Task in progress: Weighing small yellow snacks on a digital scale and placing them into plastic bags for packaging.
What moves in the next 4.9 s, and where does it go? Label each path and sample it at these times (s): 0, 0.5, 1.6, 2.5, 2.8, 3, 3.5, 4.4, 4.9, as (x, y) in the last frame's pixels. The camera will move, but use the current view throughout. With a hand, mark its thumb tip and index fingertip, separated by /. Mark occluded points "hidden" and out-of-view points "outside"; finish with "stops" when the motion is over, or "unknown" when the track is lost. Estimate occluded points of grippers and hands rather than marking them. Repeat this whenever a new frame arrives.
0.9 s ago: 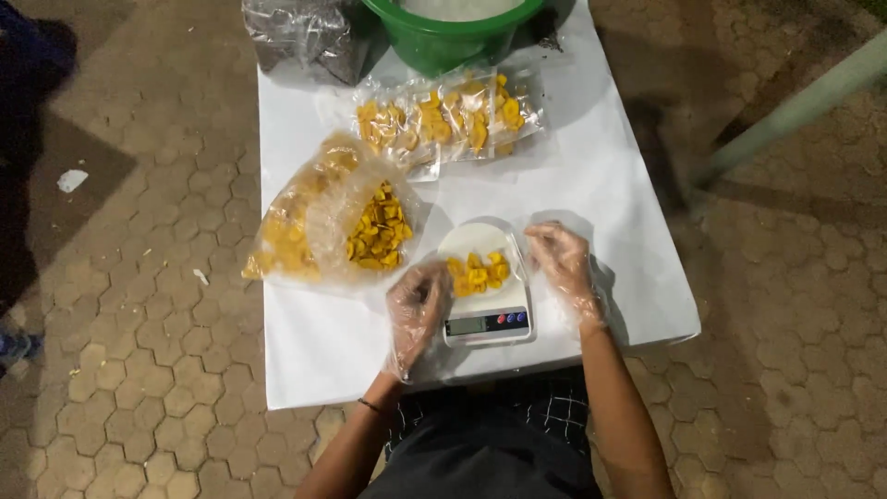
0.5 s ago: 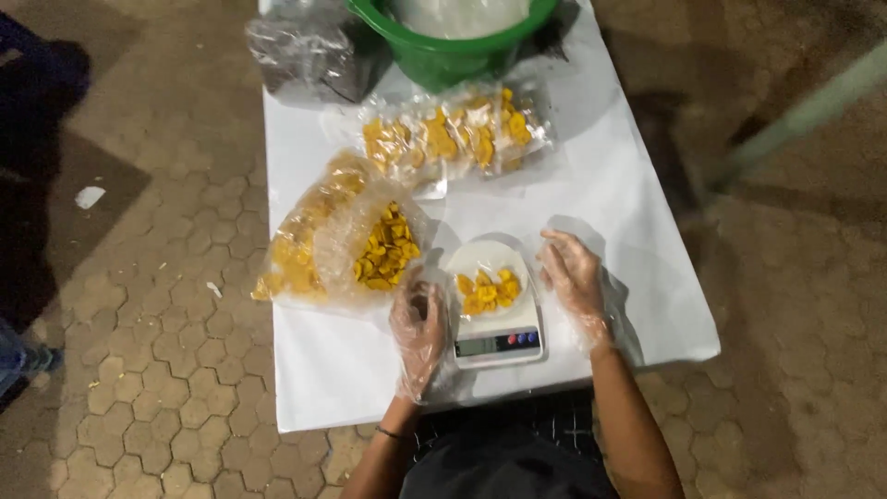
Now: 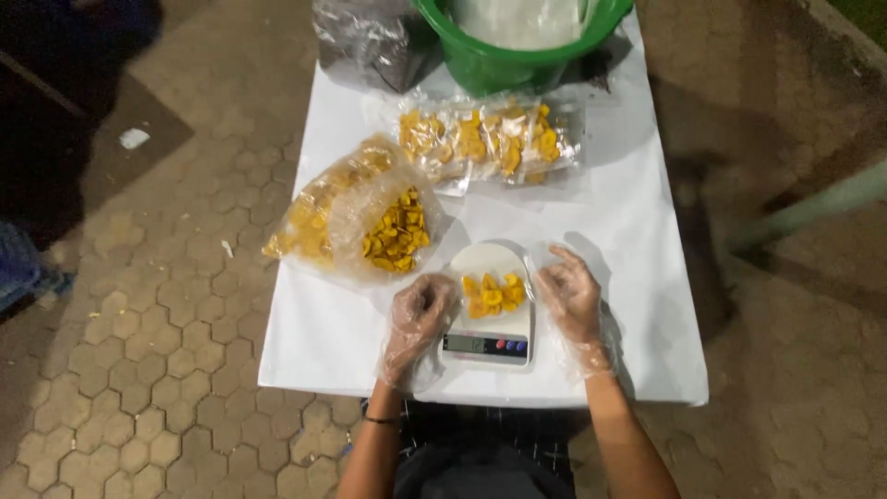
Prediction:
small clear plastic bag of yellow chips: (492, 292) (489, 277) (577, 322) (590, 283) (603, 271) (563, 265) (494, 274) (487, 277) (486, 282)
left hand: (454, 291)/(456, 288) (460, 295)/(456, 293) (455, 287)/(456, 288) (451, 291)/(454, 290) (451, 290)/(454, 289) (452, 289)/(456, 289) (440, 285)/(443, 293) (423, 276)/(421, 300) (432, 289)/(436, 284)
right hand: (538, 276)/(549, 245) (507, 280)/(513, 277) (569, 329)/(591, 304) (606, 279)/(651, 252) (627, 273)/(643, 257) (584, 278)/(610, 250) (518, 287)/(534, 259) (540, 278)/(541, 270) (536, 277)/(540, 265)

